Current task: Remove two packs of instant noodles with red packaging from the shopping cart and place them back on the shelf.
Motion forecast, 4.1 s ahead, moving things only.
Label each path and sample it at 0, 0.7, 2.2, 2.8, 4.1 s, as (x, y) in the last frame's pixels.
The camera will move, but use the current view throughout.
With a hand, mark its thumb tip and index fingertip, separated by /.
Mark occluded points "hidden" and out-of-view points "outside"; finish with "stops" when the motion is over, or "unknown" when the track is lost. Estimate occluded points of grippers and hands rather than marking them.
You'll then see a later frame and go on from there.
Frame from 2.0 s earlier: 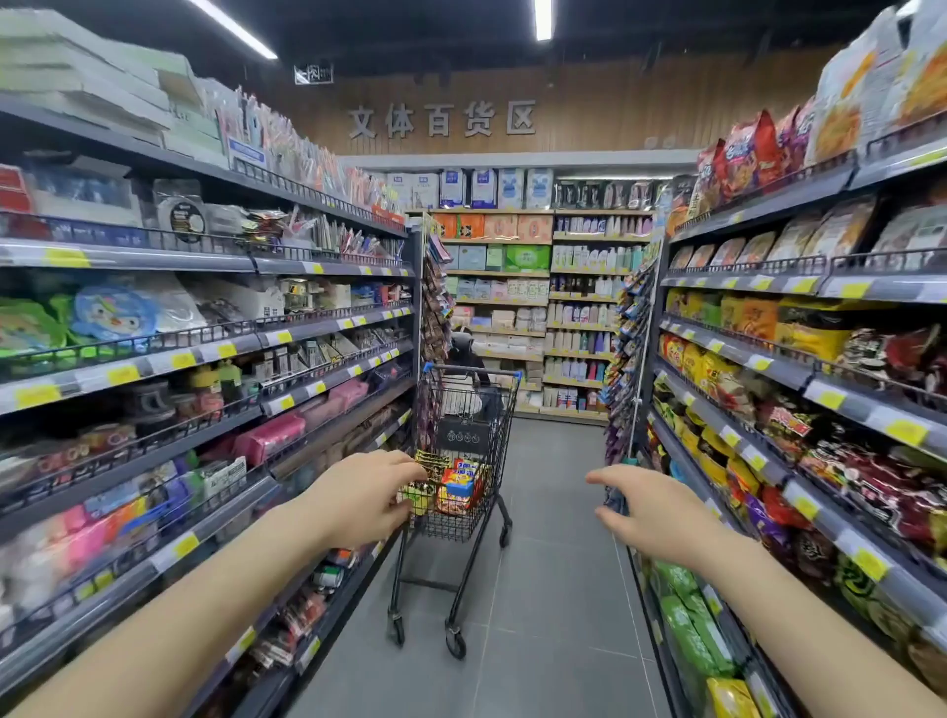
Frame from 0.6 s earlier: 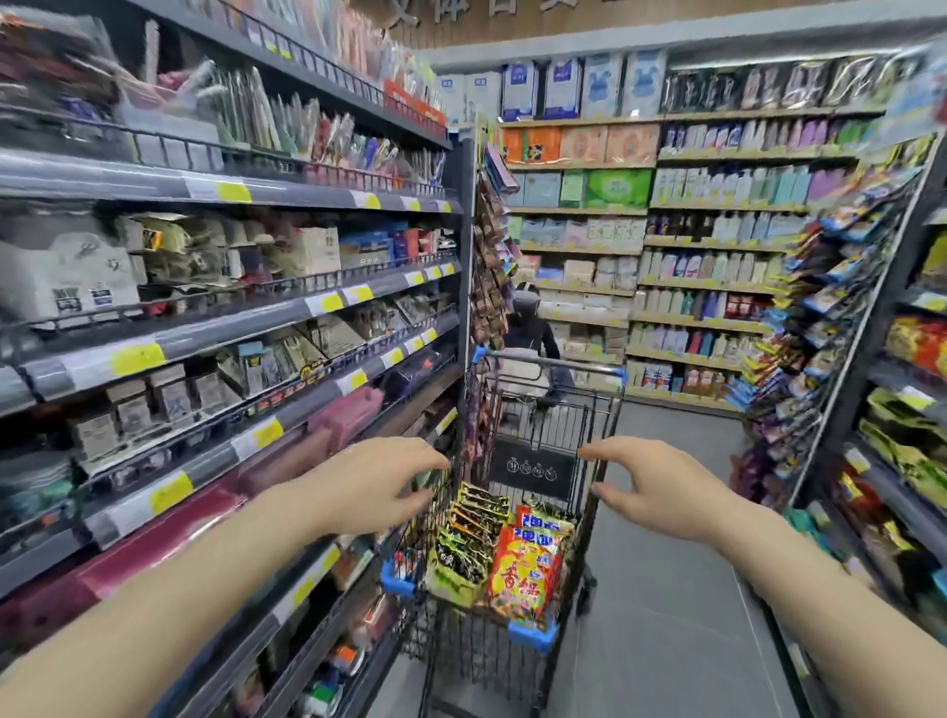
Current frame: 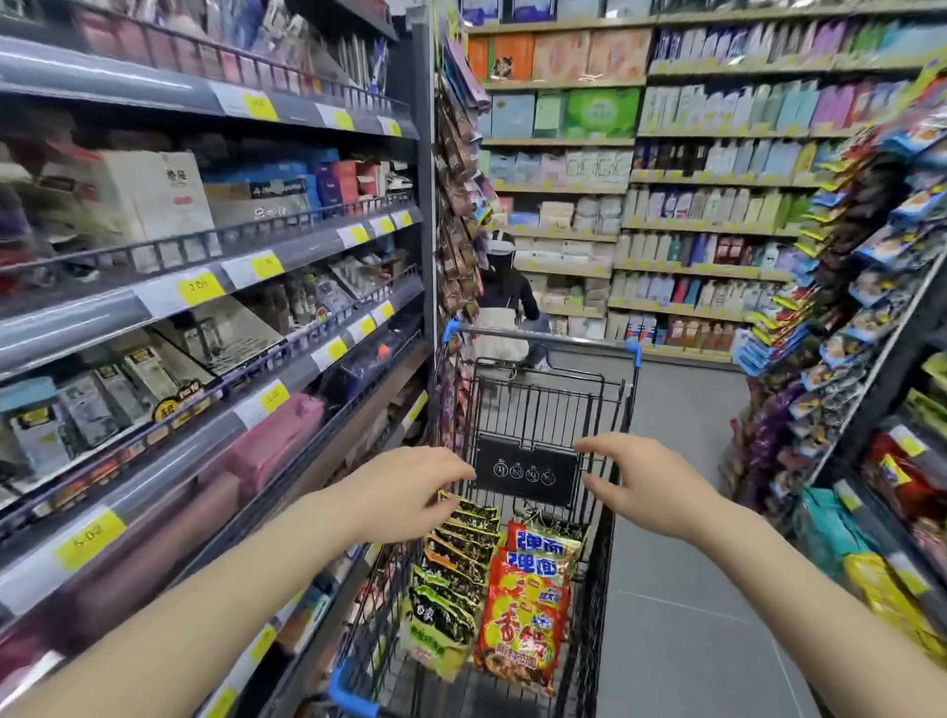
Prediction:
red spicy beef noodle pack: (522, 632) (522, 632) (514, 611) (556, 542) (595, 504)
red spicy beef noodle pack: (530, 591) (530, 591) (530, 591) (520, 606) (520, 520)
left hand: (464, 491)/(484, 464) (492, 519)/(509, 507) (484, 579)/(495, 571) (516, 617)/(506, 606) (508, 513)/(502, 502)
right hand: (579, 470)/(566, 437) (543, 528)/(546, 507) (521, 611)/(533, 624) (562, 542)/(577, 555) (609, 501)/(615, 510)

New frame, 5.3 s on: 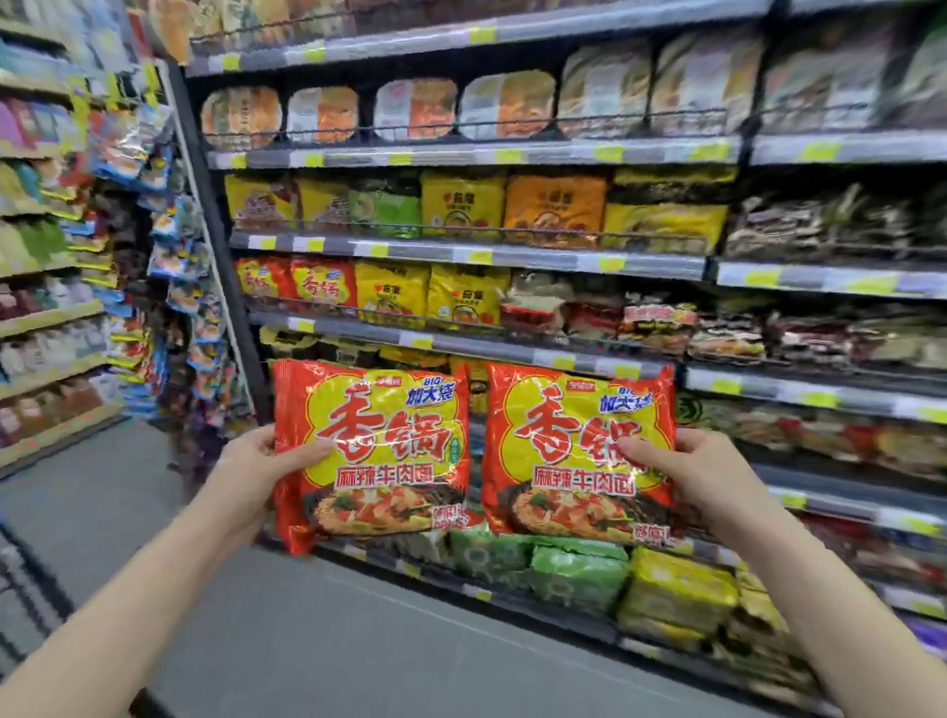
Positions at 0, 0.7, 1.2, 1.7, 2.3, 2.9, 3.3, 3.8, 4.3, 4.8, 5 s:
red spicy beef noodle pack: (580, 452) outside outside outside outside outside outside (944, 453) (930, 448) (928, 454) (934, 461)
red spicy beef noodle pack: (373, 453) (925, 483) outside outside outside (921, 487) (888, 479) (874, 470) (875, 468) (883, 467) (888, 467)
left hand: (336, 452)/(334, 435) (881, 457)/(861, 444) outside outside outside (910, 491)/(884, 471) (889, 490)/(855, 459) (867, 471)/(848, 455) (868, 469)/(848, 453) (870, 464)/(856, 450) (875, 464)/(860, 450)
right hand: (615, 440)/(618, 457) outside outside outside outside outside outside outside outside outside outside

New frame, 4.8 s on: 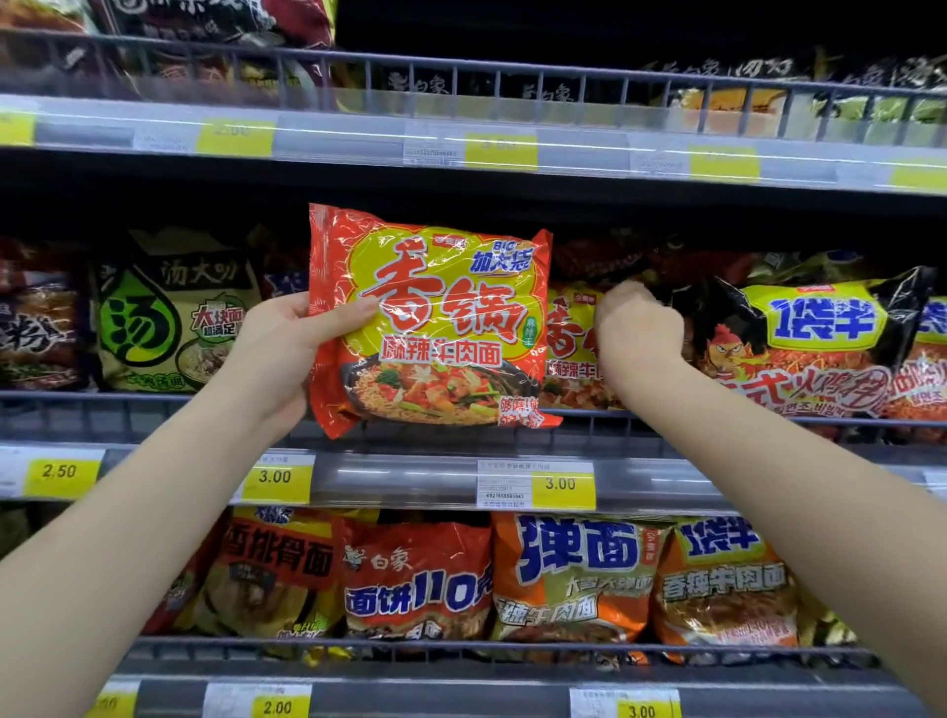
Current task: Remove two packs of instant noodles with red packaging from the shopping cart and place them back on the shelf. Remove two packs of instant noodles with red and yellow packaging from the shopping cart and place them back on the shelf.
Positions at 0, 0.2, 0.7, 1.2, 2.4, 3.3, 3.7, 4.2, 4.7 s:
red spicy beef noodle pack: (580, 349) (580, 349) (622, 397) (622, 397) hidden hidden hidden hidden hidden
red spicy beef noodle pack: (431, 323) (435, 318) (480, 317) (571, 307) (582, 352) (562, 334) (562, 334) hidden hidden
left hand: (381, 303)/(379, 296) (387, 299)/(385, 292) (430, 289)/(425, 294) (465, 425)/(458, 358) (458, 442)/(463, 369) (296, 355)/(306, 341) outside unknown
right hand: (632, 343)/(638, 314) (602, 304)/(612, 312) (541, 312)/(544, 316) (608, 286)/(627, 290) (664, 344)/(666, 351) (351, 347)/(341, 343) (69, 242)/(74, 253) unknown

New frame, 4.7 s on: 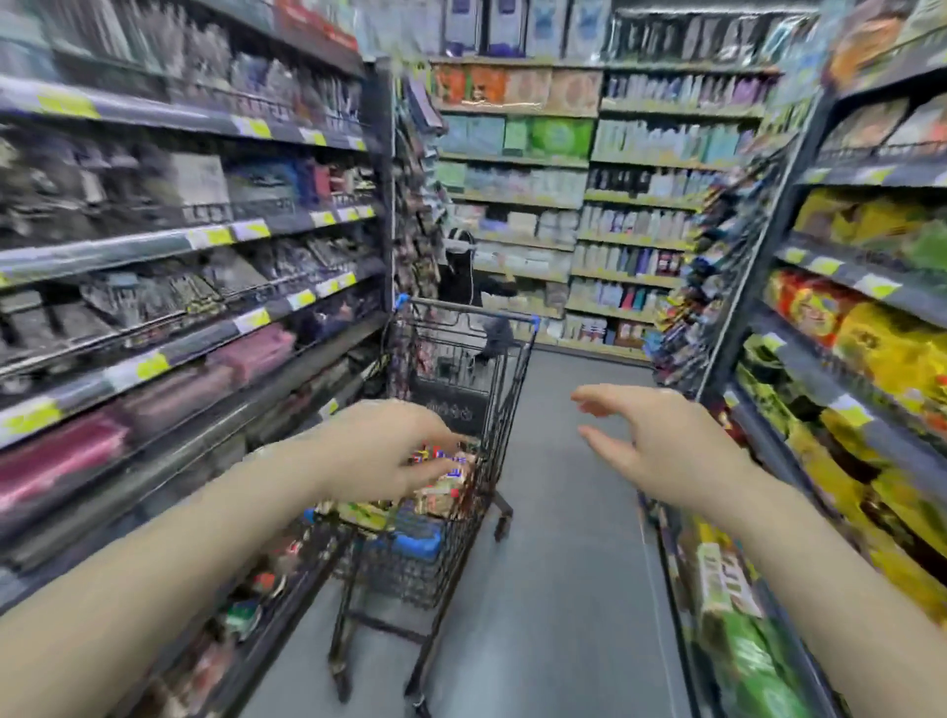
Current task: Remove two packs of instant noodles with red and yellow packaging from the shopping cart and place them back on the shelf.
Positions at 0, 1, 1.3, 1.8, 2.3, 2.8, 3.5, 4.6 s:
red and gold noodle pack with blue lettering: (440, 491) (440, 491) (440, 491) (440, 491) (438, 486) (437, 485) (441, 432) (465, 399)
red and gold noodle pack with blue lettering: hidden (451, 451) (451, 451) (451, 451) (451, 451) (451, 451) (432, 450) (449, 486)
left hand: (465, 460)/(463, 450) (397, 330)/(401, 335) (415, 357)/(418, 362) (435, 409)/(436, 414) (437, 425)/(440, 430) (436, 427)/(441, 432) (429, 431)/(434, 435) (441, 467)/(440, 455)
right hand: (579, 424)/(563, 386) (452, 323)/(455, 317) (454, 351)/(458, 346) (452, 442)/(457, 446) (442, 488)/(469, 485) (444, 485)/(456, 487) (450, 436)/(458, 435) (471, 401)/(483, 402)

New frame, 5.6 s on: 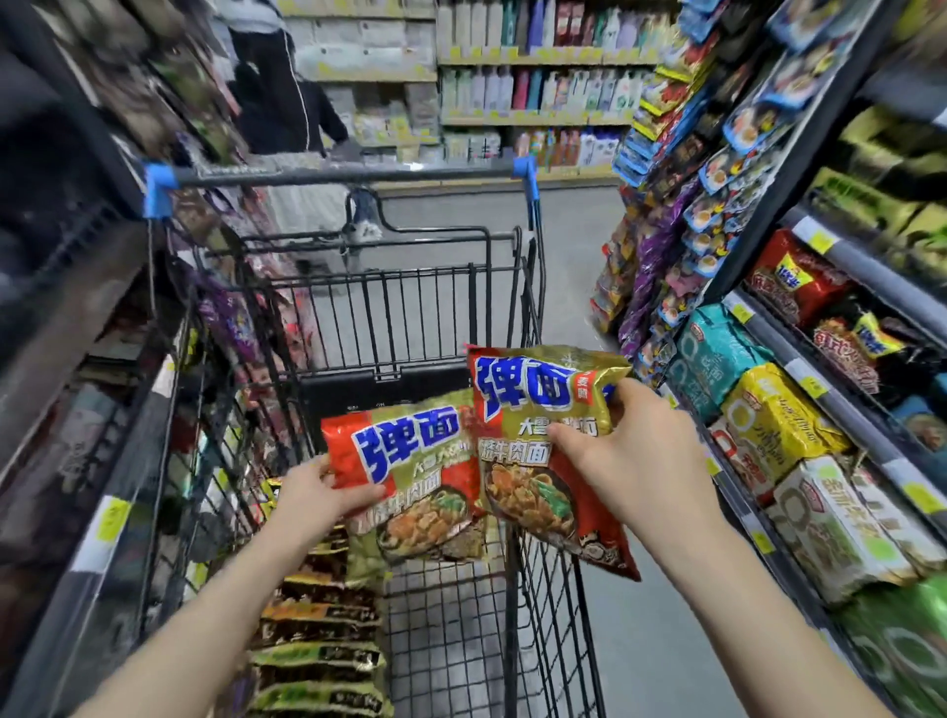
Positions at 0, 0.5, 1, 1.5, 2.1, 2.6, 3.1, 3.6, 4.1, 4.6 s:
red and gold noodle pack with blue lettering: (410, 481) (361, 390) hidden hidden hidden hidden hidden hidden hidden hidden
left hand: (386, 496)/(372, 470) (253, 404)/(258, 347) unknown
right hand: (550, 415)/(586, 404) outside unknown

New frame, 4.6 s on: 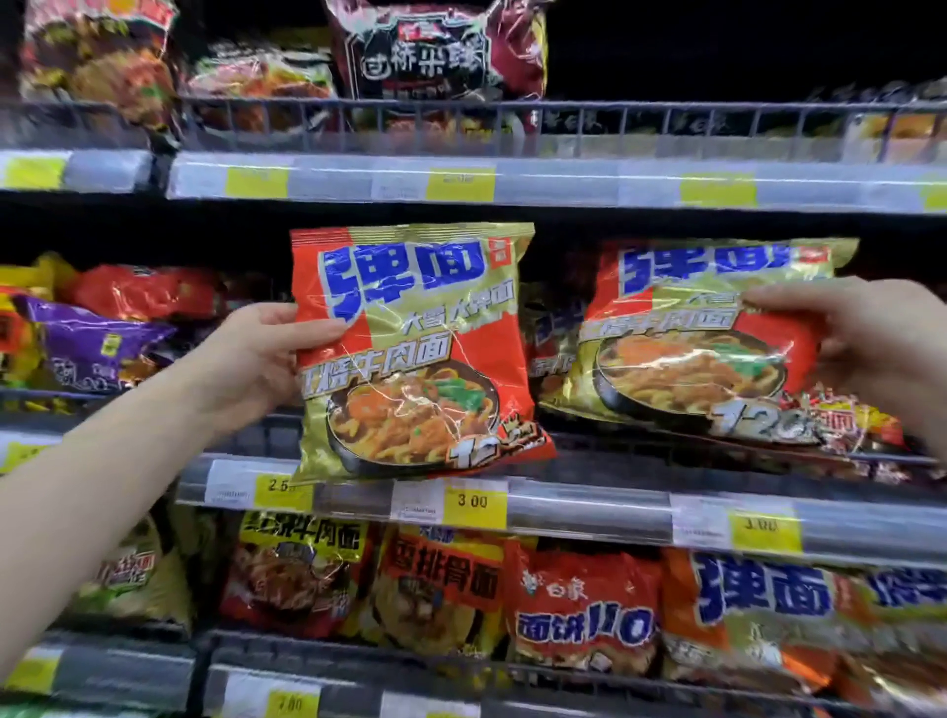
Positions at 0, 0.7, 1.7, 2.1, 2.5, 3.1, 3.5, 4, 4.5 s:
red and gold noodle pack with blue lettering: (703, 340) (605, 359) (600, 362) (603, 363) (609, 347) stops
red and gold noodle pack with blue lettering: (416, 351) (410, 347) (418, 362) (412, 363) (414, 360) (436, 355) (473, 325) (481, 343) (475, 353)
left hand: (344, 346)/(371, 328) (344, 325)/(359, 315) (368, 347)/(369, 326) (346, 344)/(361, 328) (351, 346)/(361, 323) (374, 338)/(382, 326) (382, 325)/(381, 341) (381, 439)/(385, 384) (383, 439)/(389, 385)
right hand: (729, 302)/(747, 309) (604, 330)/(652, 328) (640, 358)/(644, 358) (659, 358)/(636, 349) (549, 306)/(561, 279) (466, 358)/(488, 362) (494, 323)/(507, 331) (480, 333)/(529, 335) (486, 352)/(522, 363)

